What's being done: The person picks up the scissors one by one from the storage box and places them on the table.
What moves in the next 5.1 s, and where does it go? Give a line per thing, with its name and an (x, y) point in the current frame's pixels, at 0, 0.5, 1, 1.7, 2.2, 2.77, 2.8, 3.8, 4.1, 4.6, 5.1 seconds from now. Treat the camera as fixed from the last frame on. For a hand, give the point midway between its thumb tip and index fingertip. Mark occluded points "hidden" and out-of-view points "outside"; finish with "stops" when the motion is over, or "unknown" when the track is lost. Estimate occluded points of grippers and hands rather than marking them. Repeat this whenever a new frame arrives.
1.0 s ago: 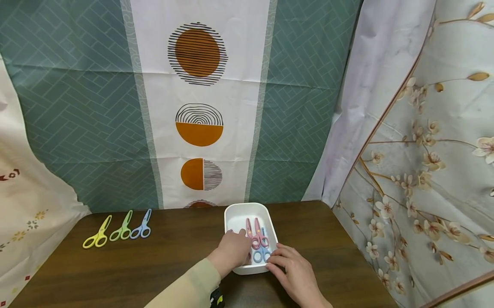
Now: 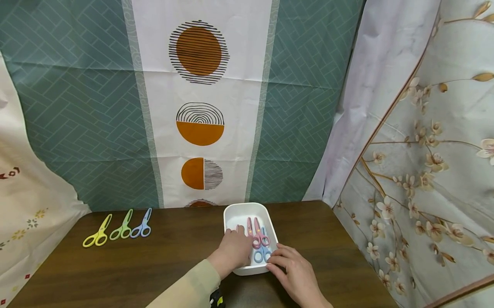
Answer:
pink scissors: hidden hidden hidden (240, 233) (237, 229) (237, 226) (237, 226) (236, 230) (228, 228) (213, 229) (202, 239)
left hand: (246, 253) (246, 252) (245, 253) (248, 247) (248, 245) (244, 237) (244, 237) (233, 232) (225, 231) (210, 233) (200, 241)

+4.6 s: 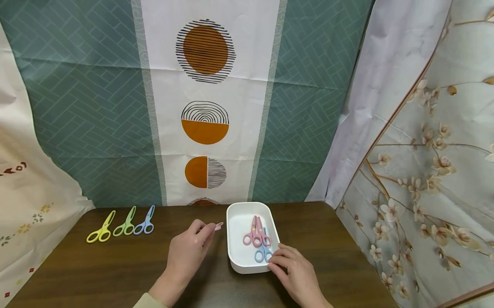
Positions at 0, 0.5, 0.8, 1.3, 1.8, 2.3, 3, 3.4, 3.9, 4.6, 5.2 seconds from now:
pink scissors: (217, 228) (205, 237) (203, 240) (198, 240) (199, 243) (199, 243) (199, 246) (198, 247) (196, 245) (184, 235) (176, 227)
left hand: (214, 232) (203, 239) (201, 242) (200, 252) (200, 263) (200, 264) (202, 270) (204, 272) (203, 270) (191, 256) (184, 248)

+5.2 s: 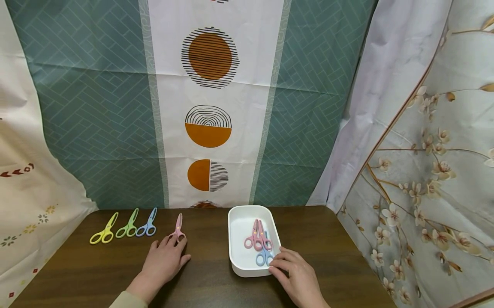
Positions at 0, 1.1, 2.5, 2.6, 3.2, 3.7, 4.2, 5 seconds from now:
pink scissors: (178, 229) (168, 223) stops
left hand: (186, 250) (177, 240) unknown

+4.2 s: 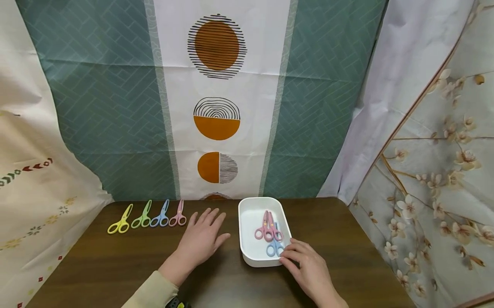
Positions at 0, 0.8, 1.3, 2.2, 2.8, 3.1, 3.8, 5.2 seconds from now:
left hand: (224, 226) (254, 234) (264, 238) (267, 238) (267, 240) (267, 241) (266, 245) (271, 245)

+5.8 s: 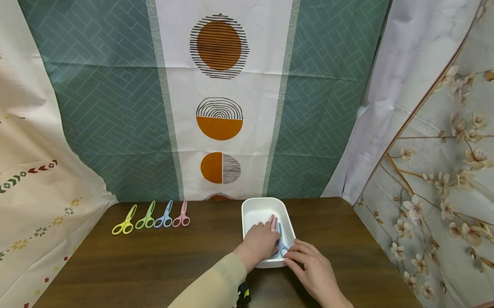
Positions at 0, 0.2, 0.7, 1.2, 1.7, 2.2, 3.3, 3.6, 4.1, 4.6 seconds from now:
pink scissors: (269, 223) (269, 224) (270, 223) (269, 222) (269, 222) (270, 222) (247, 218) (238, 221) (223, 226) (215, 233)
left hand: (275, 244) (274, 244) (272, 241) (270, 243) (272, 241) (270, 236) (249, 233) (240, 236) (226, 241) (217, 251)

